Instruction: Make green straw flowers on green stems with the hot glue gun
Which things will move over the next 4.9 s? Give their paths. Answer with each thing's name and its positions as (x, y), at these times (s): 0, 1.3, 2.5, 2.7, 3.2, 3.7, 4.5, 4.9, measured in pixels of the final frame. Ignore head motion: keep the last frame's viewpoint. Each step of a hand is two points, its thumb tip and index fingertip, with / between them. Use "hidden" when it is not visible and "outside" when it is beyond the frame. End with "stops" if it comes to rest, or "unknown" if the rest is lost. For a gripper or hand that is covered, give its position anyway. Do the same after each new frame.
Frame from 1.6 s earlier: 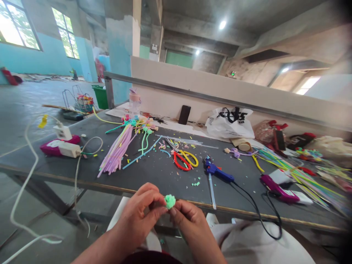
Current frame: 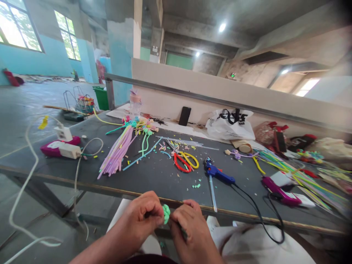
green straw flower on a stem: (166, 214) (168, 216) (167, 216) (167, 217) (178, 196) (181, 189) (175, 190) (184, 184)
left hand: (160, 216)/(158, 226) (164, 218)/(159, 223) (168, 221)/(173, 214) (169, 222)/(173, 214) (157, 195)/(164, 188) (165, 192)/(167, 192) (168, 192)/(178, 186) (160, 183)/(165, 175)
right hand: (175, 218)/(174, 229) (178, 218)/(175, 229) (168, 219)/(171, 232) (171, 219)/(173, 232) (179, 200)/(175, 211) (183, 193)/(180, 200) (178, 195)/(176, 201) (189, 191)/(191, 196)

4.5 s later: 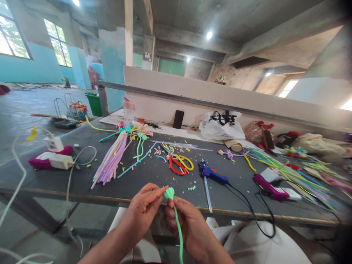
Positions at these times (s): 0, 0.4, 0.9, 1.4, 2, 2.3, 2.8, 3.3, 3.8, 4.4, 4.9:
green straw flower on a stem: (169, 194) (178, 187) (172, 192) (166, 197) (163, 202) (165, 201) (162, 207) (158, 212) (161, 211) (149, 200) (166, 183)
left hand: (162, 196)/(172, 190) (155, 188)/(159, 179) (160, 195)/(164, 197) (157, 197)/(157, 204) (156, 203)/(154, 213) (154, 203)/(156, 202) (157, 208)/(159, 205) (151, 208)/(161, 205) (152, 215)/(162, 203) (151, 205)/(153, 203) (152, 156)/(151, 160)
right hand: (172, 199)/(171, 205) (183, 194)/(185, 199) (177, 200)/(180, 206) (171, 205)/(173, 212) (166, 211)/(168, 217) (167, 209)/(169, 218) (165, 211)/(162, 220) (161, 212)/(164, 226) (160, 215)/(160, 215) (154, 220)/(155, 232) (165, 210)/(159, 207)

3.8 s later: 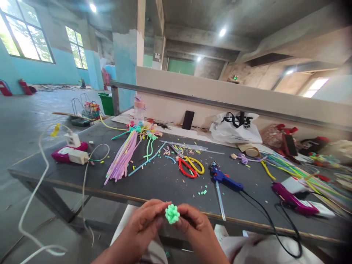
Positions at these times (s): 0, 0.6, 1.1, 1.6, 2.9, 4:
green straw flower on a stem: (172, 214) (159, 201) (176, 185) (180, 187) (173, 140) (192, 142)
pair of green straw flowers: (150, 144) (150, 144) (150, 144) (155, 138) (188, 136) (199, 149)
left hand: (163, 218)/(173, 207) (162, 207)/(163, 205) (163, 156)/(161, 161) (159, 142)/(157, 139) (180, 148)/(179, 144) (181, 157)/(182, 156)
right hand: (172, 219)/(171, 219) (165, 224)/(165, 235) (177, 214)/(169, 209) (184, 212)/(180, 212) (179, 145)/(180, 146) (194, 144)/(190, 148)

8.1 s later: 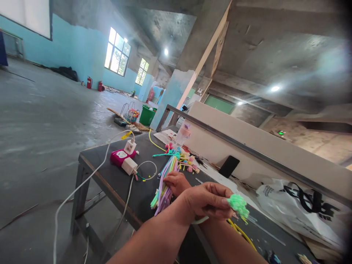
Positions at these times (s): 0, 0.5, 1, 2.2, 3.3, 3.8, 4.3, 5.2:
green straw flower on a stem: (238, 205) (236, 199) (196, 154) outside outside outside outside outside
long green straw: (156, 198) (155, 200) hidden hidden outside outside outside outside
left hand: (226, 204)/(230, 203) (227, 198)/(227, 198) (195, 157)/(198, 162) outside outside outside outside outside
right hand: (167, 181)/(162, 182) (163, 187)/(160, 180) (188, 166)/(188, 161) unknown

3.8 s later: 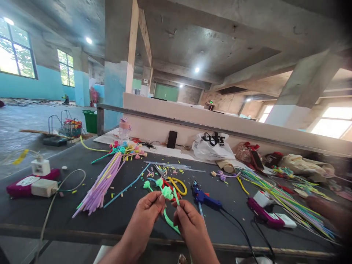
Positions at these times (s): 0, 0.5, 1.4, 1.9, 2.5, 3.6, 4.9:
green straw flower on a stem: (167, 194) (161, 191) (163, 194) (165, 196) (170, 202) (171, 212) (163, 219)
long green straw: (178, 205) (173, 205) (167, 206) (168, 210) (224, 215) (223, 208) (232, 212)
left hand: (165, 196)/(161, 210) (160, 195)/(161, 203) (163, 197)/(162, 204) (164, 202)/(162, 205) (165, 208)/(167, 217) (166, 212)/(166, 219) (168, 222)/(165, 233)
right hand: (175, 205)/(173, 211) (172, 205)/(170, 212) (166, 205)/(166, 211) (170, 209)/(169, 216) (176, 207)/(178, 214) (173, 211)/(170, 204) (171, 218)/(166, 217)

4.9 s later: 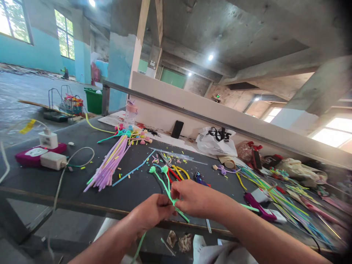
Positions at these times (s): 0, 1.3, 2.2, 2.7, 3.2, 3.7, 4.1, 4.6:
green straw flower on a stem: (174, 205) (178, 217) (173, 191) (172, 195) (181, 239) (169, 200) (169, 206) (172, 204)
long green straw: (245, 207) (169, 209) (184, 251) (226, 238) (201, 180) hidden hidden hidden
left hand: (180, 208)/(175, 216) (176, 221)/(174, 238) (165, 201)/(167, 213) (162, 206)/(165, 214) (179, 243)/(177, 256) (164, 209)/(165, 221) (165, 212)/(165, 223) (168, 212)/(159, 228)
right hand: (181, 205)/(175, 203) (170, 206)/(170, 205) (173, 199)/(173, 209) (178, 210)/(175, 219) (170, 226)/(168, 233) (171, 208)/(170, 222) (175, 225)/(168, 232) (174, 214)/(171, 224)

